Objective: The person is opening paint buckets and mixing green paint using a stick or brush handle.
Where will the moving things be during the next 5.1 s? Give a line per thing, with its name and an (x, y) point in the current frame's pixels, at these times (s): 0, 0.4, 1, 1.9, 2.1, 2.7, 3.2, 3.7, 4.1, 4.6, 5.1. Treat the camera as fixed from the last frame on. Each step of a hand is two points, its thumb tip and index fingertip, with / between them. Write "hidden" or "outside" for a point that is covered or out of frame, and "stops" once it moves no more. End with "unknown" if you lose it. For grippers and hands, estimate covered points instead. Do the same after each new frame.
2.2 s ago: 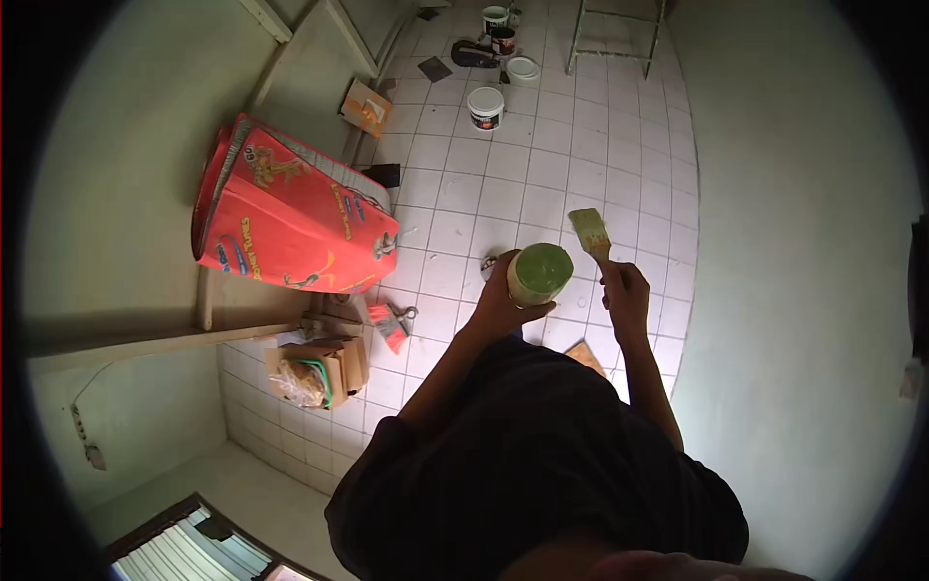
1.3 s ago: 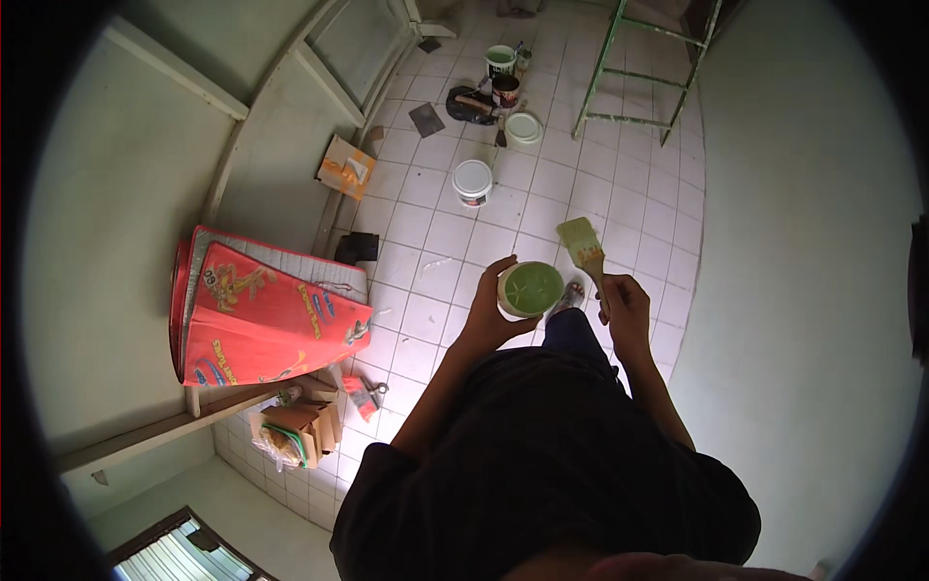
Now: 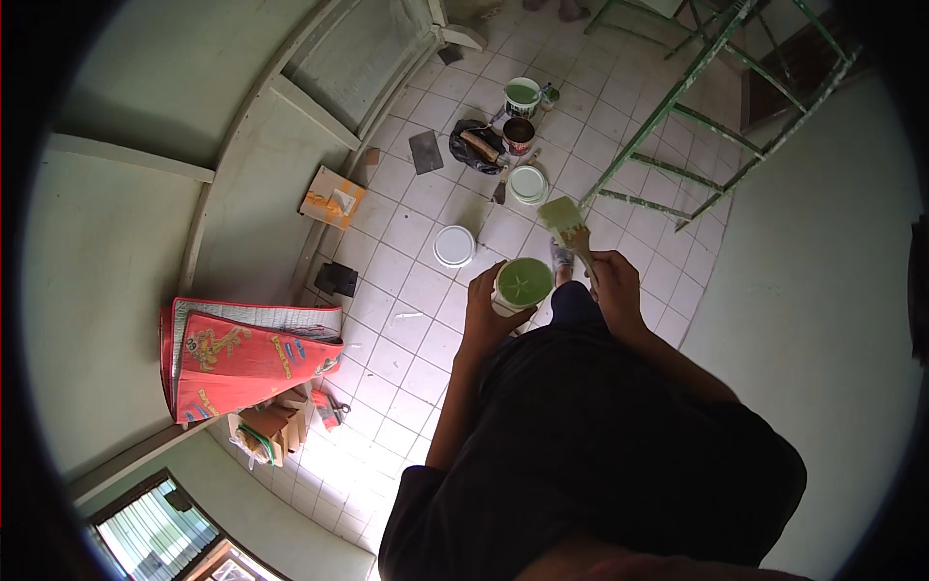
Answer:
small cup of green paint: (523, 285) (555, 233) (541, 253) (553, 317) (542, 303) (497, 283) (484, 277) stops
paintbrush with red-tipped handle: (575, 237) (569, 198) (564, 237) (575, 261) (573, 233) (550, 212) (544, 193) (540, 190) (537, 202) (532, 193) (532, 193)
left hand: (532, 312)/(506, 263) (567, 262)/(528, 230) (562, 260)/(521, 254) (569, 320)/(530, 315) (560, 308)/(523, 302) (511, 294)/(487, 286) (495, 286)/(474, 278) (478, 321)/(442, 328) (484, 317)/(447, 322) stops
right hand: (601, 257)/(589, 261) (598, 209)/(591, 215) (584, 258)/(578, 259) (583, 289)/(588, 289) (575, 255)/(580, 258) (550, 226)/(556, 230) (542, 202)/(547, 199) (537, 199)/(541, 201) (520, 183)/(528, 180) (452, 234)/(454, 230) (466, 259)/(465, 259)

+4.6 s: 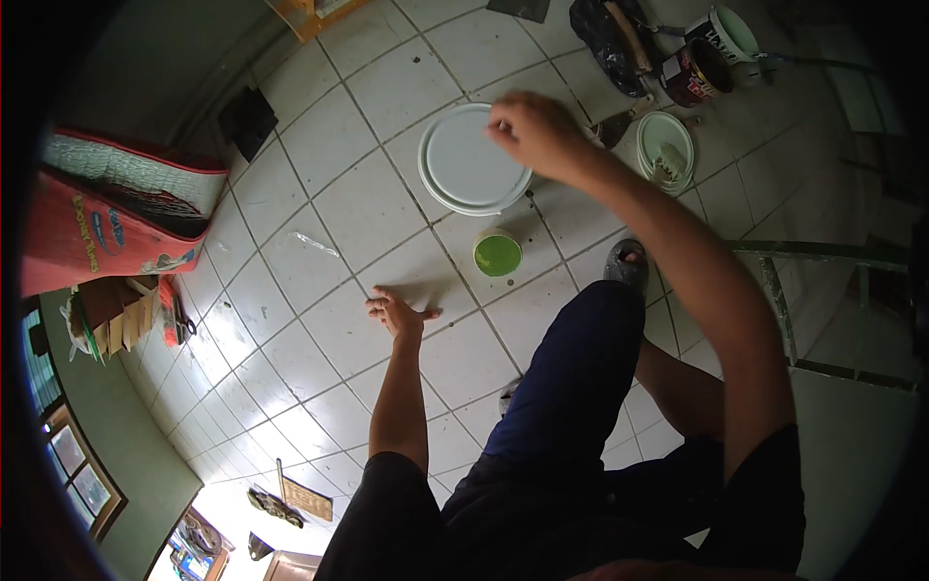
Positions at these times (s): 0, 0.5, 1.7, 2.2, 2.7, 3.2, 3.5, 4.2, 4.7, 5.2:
white paint bucket lid: (473, 158) (477, 155) (561, 103) (602, 154) (579, 182) stops
left hand: (440, 316)/(371, 289) (443, 309)/(375, 283) (441, 309)/(374, 283) (438, 311)/(372, 283) (435, 311)/(368, 283) (416, 300)/(409, 308) (497, 305)/(489, 318) (533, 339)/(548, 308) (540, 313)/(552, 303) (541, 281)/(562, 291)
right hand: (490, 132)/(499, 127) (482, 208)/(480, 207) (584, 100)/(586, 100) (639, 166)/(627, 161) (606, 204)/(595, 200) (601, 217)/(595, 219) (606, 215)/(598, 216) (607, 207)/(594, 209) (611, 208)/(597, 209) (592, 206)/(578, 208)

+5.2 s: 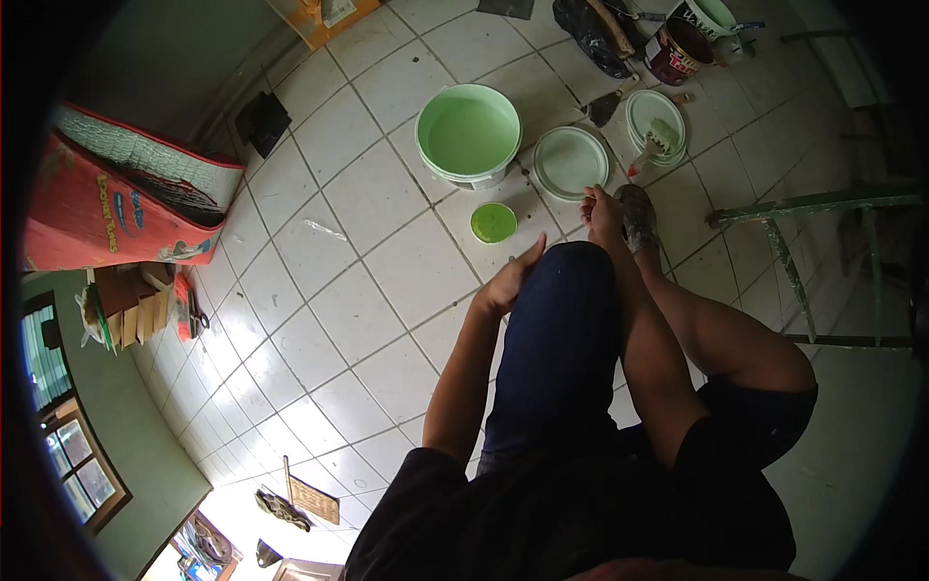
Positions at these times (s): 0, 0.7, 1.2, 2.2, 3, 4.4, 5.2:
small cup of green paint: (492, 224) (503, 225) (503, 209) (525, 205) (469, 210) stops
left hand: (545, 249)/(568, 261) (366, 279)/(362, 277) (334, 285)/(318, 289) (348, 285)/(327, 290) (342, 275)/(325, 278) (434, 141)/(442, 134) (426, 140)/(434, 130)
right hand: (596, 185)/(583, 188) (506, 258)/(518, 206) (504, 233)/(525, 200) (515, 222)/(552, 205) (458, 230)/(511, 208) (581, 184)/(573, 182) (499, 185)/(510, 174)

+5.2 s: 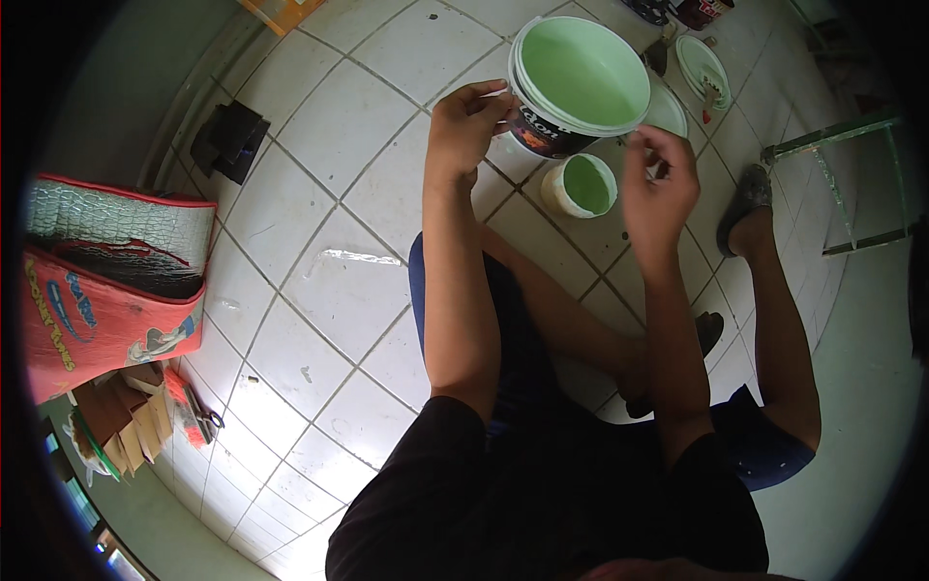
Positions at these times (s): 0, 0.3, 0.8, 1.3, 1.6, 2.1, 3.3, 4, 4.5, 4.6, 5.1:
black-labelled bucket of green paint: (575, 87) (575, 83) (577, 86) (567, 84) (572, 84) (576, 84) (717, 241) (705, 251) (691, 251) stops
left hand: (506, 96)/(503, 86) (519, 81)/(513, 66) (514, 94)/(493, 90) (521, 66)/(507, 58) (501, 96)/(484, 108) (500, 100)/(526, 123) (576, 91)/(584, 104) unknown
right hand: (636, 142)/(647, 126) (558, 116)/(577, 87) (570, 136)/(586, 116) (569, 91)/(581, 71) (608, 8)/(618, 32) (616, 6)/(625, 28) (787, 199)/(795, 231) (781, 224)/(775, 252) (758, 250)/(750, 247) (752, 258)/(752, 242) (751, 284)/(756, 260)

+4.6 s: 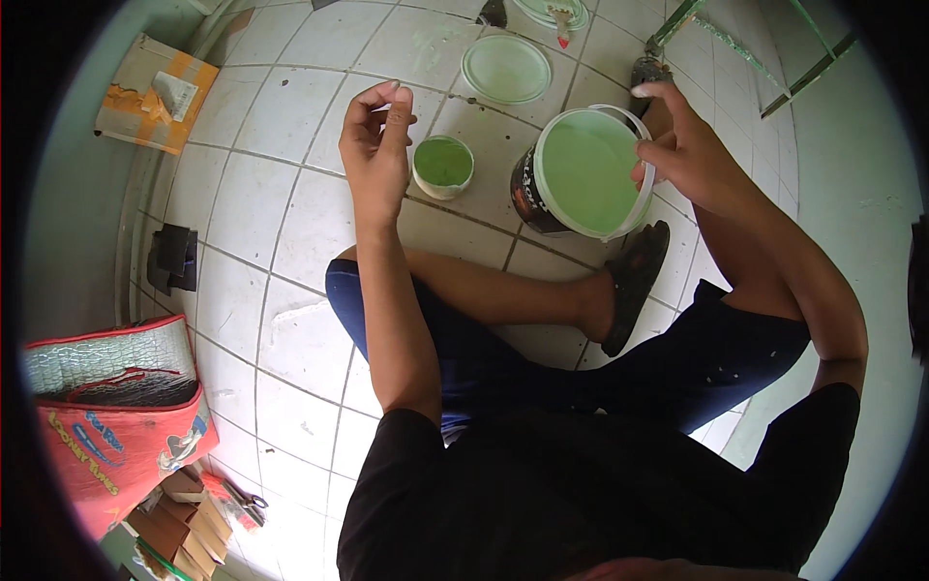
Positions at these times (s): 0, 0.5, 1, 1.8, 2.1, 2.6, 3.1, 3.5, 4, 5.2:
small cup of green paint: (443, 167) (440, 170) (443, 145) stops
black-labelled bucket of green paint: (582, 173) (584, 174) (579, 175) (590, 184) (599, 194) (597, 187) (584, 174) (576, 162) (567, 160) (553, 150)
left hand: (403, 96)/(399, 91) (445, 219)/(417, 148) (457, 177)/(423, 126) (512, 168)/(513, 168) (517, 159)/(536, 154) (518, 167)/(542, 159) (518, 172)/(542, 163) (508, 172)/(539, 165) stops
right hand: (634, 148)/(635, 133) (658, 175)/(648, 148) (648, 184)/(670, 176) (671, 184)/(675, 178) (693, 187)/(701, 179) (675, 152)/(680, 147) (631, 98)/(646, 96) (599, 72)/(618, 64) (564, 62)/(582, 48) (523, 45)/(545, 29)

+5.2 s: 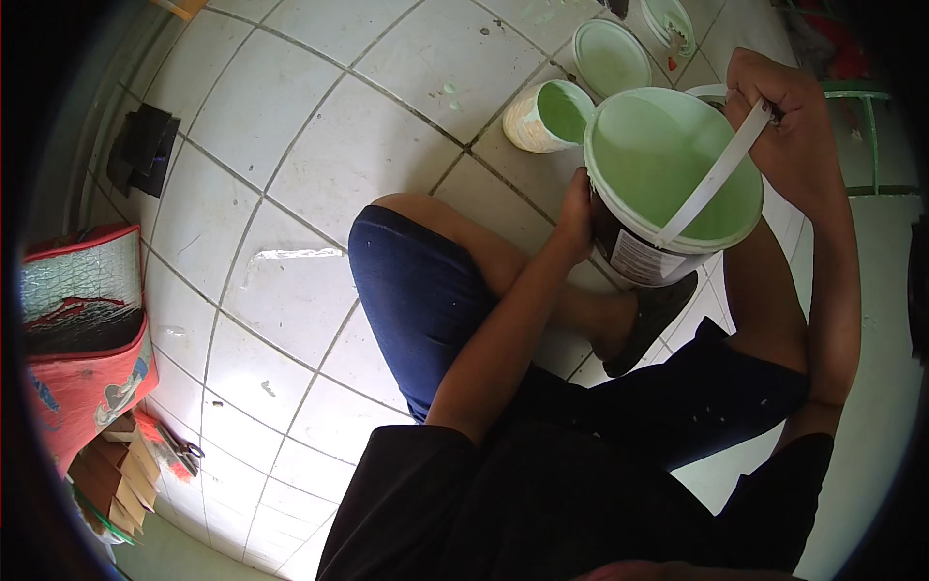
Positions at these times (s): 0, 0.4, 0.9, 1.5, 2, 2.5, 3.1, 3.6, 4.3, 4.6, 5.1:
right hand: (734, 98)/(772, 110) (740, 90)/(774, 102) (730, 84)/(766, 94) stops

